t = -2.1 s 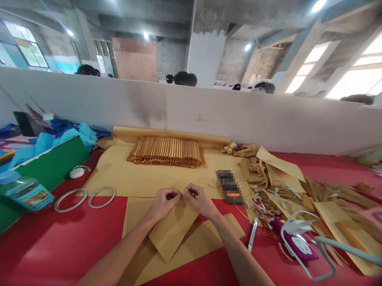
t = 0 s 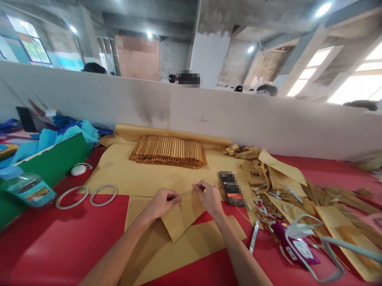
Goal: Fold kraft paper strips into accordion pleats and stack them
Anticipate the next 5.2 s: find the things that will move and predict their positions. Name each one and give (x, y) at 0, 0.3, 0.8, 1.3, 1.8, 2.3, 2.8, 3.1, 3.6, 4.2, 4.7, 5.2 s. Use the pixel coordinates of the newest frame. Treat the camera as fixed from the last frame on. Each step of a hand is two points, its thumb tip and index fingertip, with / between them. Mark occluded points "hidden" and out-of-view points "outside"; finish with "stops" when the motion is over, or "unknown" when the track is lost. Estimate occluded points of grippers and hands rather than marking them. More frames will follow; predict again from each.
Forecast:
folded kraft paper strip: (182, 213) (184, 210) (182, 211) (182, 210) (183, 209) (185, 206) (184, 208) (184, 205) (183, 206) (185, 191) (180, 184) (174, 218)
left hand: (182, 198)/(182, 201) (180, 198)/(180, 202) (179, 197)/(180, 200) (179, 195)/(179, 198) (178, 194)/(177, 198) (177, 193)/(177, 196) (179, 194)/(180, 197) (176, 190)/(177, 194) (178, 189)/(178, 191) (179, 190)/(179, 191) (176, 185)/(175, 195) (177, 185)/(179, 179)
right hand: (193, 183)/(194, 190) (195, 183)/(195, 188) (186, 192)/(184, 197) (185, 193)/(183, 196) (185, 194)/(182, 195) (189, 191)/(185, 194) (185, 194)/(182, 195) (188, 191)/(183, 193) (187, 194)/(182, 194) (193, 186)/(190, 186) (181, 195)/(176, 190) (185, 189)/(185, 179)

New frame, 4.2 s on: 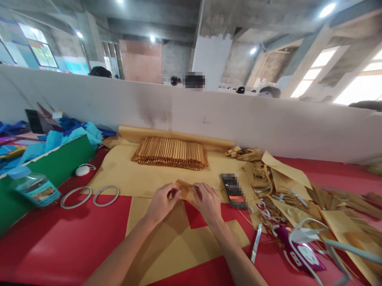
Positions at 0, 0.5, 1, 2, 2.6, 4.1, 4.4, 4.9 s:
folded kraft paper strip: (187, 192) (181, 185) (175, 219) (175, 226) (174, 229) (179, 213) (179, 212) (176, 215)
left hand: (181, 191)/(181, 193) (178, 186)/(177, 196) (178, 186)/(180, 181) (185, 192)/(181, 204) stops
right hand: (194, 187)/(192, 188) (182, 196)/(178, 191) (187, 191)/(186, 180) (187, 190)/(186, 193) (188, 189)/(187, 195) (194, 183)/(192, 187) (194, 183)/(192, 186) (184, 195)/(180, 197)

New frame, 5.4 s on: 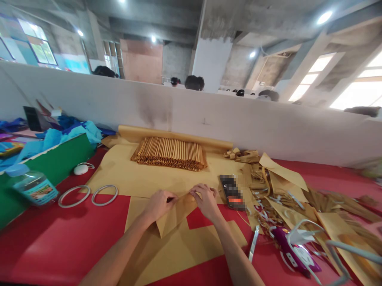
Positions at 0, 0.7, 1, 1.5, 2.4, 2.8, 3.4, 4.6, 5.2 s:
folded kraft paper strip: (178, 212) (178, 209) (179, 208) (181, 208) (180, 208) (183, 206) (184, 206) (181, 201) (181, 203)
left hand: (178, 198)/(180, 202) (178, 195)/(180, 198) (178, 195)/(179, 198) (178, 196)/(182, 198) (178, 195)/(181, 198) (178, 194)/(180, 196) (178, 195)/(178, 199) (168, 191)/(171, 193) (172, 196)/(177, 197)
right hand: (193, 190)/(188, 194) (185, 193)/(180, 191) (186, 193)/(182, 194) (186, 192)/(183, 196) (184, 193)/(182, 196) (186, 192)/(184, 196) (185, 193)/(183, 197) (195, 190)/(191, 193) (189, 195)/(187, 197)

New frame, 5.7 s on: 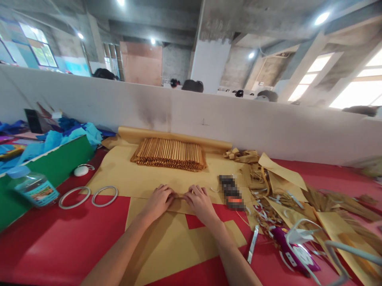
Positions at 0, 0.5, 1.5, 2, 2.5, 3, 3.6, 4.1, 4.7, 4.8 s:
folded kraft paper strip: (180, 204) (183, 191) (187, 208) (182, 218) (180, 219) (179, 216) (178, 217) (175, 221) stops
left hand: (173, 196)/(176, 197) (172, 191)/(176, 186) (185, 198)/(187, 193) (185, 194)/(186, 196) (185, 194)/(185, 200) (183, 192)/(181, 192) (183, 193)/(178, 195) (181, 189)/(178, 193) stops
right hand: (186, 196)/(185, 198) (192, 189)/(191, 191) (189, 187)/(193, 179) (186, 190)/(184, 188) (185, 191)/(182, 188) (186, 190)/(184, 187) (186, 191)/(182, 188) (181, 193)/(176, 191) stops

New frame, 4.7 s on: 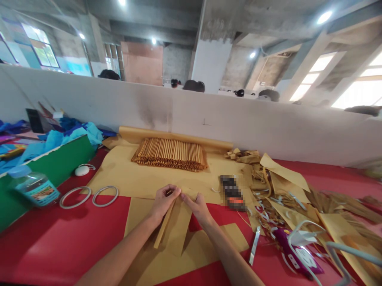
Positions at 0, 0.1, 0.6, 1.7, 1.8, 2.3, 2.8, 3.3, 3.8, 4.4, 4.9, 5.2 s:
folded kraft paper strip: (175, 222) (175, 223) (176, 227) (182, 215) (183, 214) (183, 211) (181, 204) (179, 213) (180, 225) (176, 228) (172, 227) (176, 221)
left hand: (182, 189)/(179, 194) (182, 190)/(178, 195) (188, 196)/(183, 200) (187, 200)/(182, 204) (187, 200)/(181, 204) (184, 198)/(178, 203) (179, 192)/(184, 188) (186, 196)/(185, 203) (187, 195)/(187, 205) (186, 198)/(181, 209) (186, 198)/(184, 204) (185, 199)/(183, 205)
right hand: (181, 194)/(177, 192) (181, 194)/(177, 193) (186, 190)/(185, 193) (196, 184)/(194, 188) (197, 184)/(195, 187) (198, 183)/(197, 186) (189, 189)/(187, 190) (190, 188)/(190, 183) (189, 190)/(188, 194) (187, 191)/(187, 196) (183, 194)/(185, 198) (188, 188)/(187, 195)

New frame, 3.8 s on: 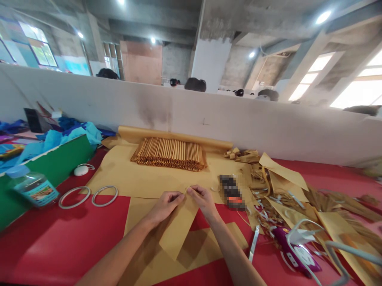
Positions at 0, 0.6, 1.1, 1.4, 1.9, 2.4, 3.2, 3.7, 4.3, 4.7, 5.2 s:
folded kraft paper strip: (180, 224) (176, 227) (172, 226) (176, 221) (180, 211) (184, 206) (179, 208) (181, 204) (185, 198) stops
left hand: (187, 195)/(187, 204) (186, 197)/(180, 208) (185, 197)/(183, 204) (185, 198)/(182, 204) (185, 198)/(181, 204) (184, 199)/(178, 203) (178, 199)/(179, 202) (178, 195)/(179, 198) stops
right hand: (188, 189)/(187, 193) (187, 190)/(187, 195) (183, 193)/(184, 198) (188, 187)/(187, 195) (193, 184)/(191, 189) (199, 181)/(197, 186) (184, 195)/(179, 193) (186, 192)/(183, 195) (191, 188)/(187, 192) (193, 187)/(188, 190) (185, 192)/(181, 194)

